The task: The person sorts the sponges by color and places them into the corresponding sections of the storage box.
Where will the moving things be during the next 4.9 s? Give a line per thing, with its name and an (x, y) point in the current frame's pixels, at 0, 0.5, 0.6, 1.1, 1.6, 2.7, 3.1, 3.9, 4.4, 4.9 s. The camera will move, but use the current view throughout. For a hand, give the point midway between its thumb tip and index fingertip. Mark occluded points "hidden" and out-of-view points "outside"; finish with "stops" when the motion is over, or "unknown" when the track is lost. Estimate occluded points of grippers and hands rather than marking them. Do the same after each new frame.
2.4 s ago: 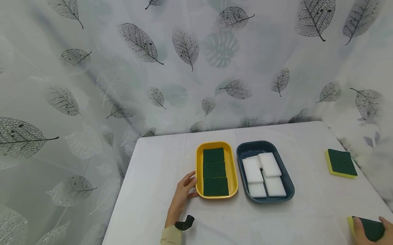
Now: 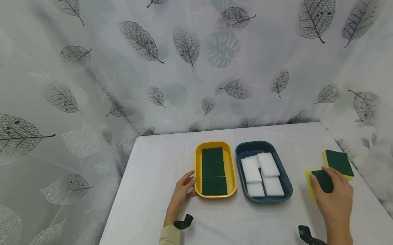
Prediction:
green and yellow sponge: (321, 184) (300, 170) (295, 167) (265, 157) (239, 161) (213, 170) stops
right hand: (323, 173) (299, 157) (294, 155) (263, 151) (232, 159) (203, 173) (203, 174) (204, 172) (212, 163) (229, 155)

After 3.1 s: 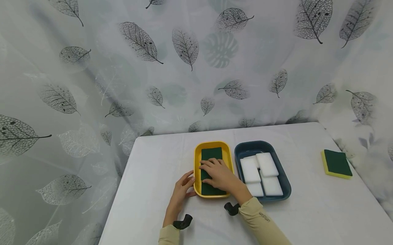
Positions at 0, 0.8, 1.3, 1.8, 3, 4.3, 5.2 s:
right hand: (202, 174) (203, 172) (210, 163) (228, 155) (305, 149) (345, 168) (343, 168)

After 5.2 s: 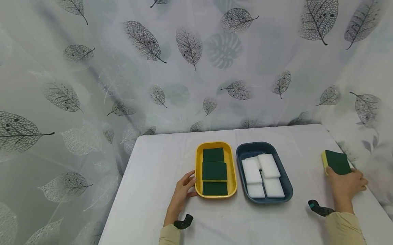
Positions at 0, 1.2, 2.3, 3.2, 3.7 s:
green and yellow sponge: (336, 163) (285, 148) (230, 148) (213, 154) (213, 155)
right hand: (346, 170) (294, 151) (237, 150) (219, 155) (219, 156)

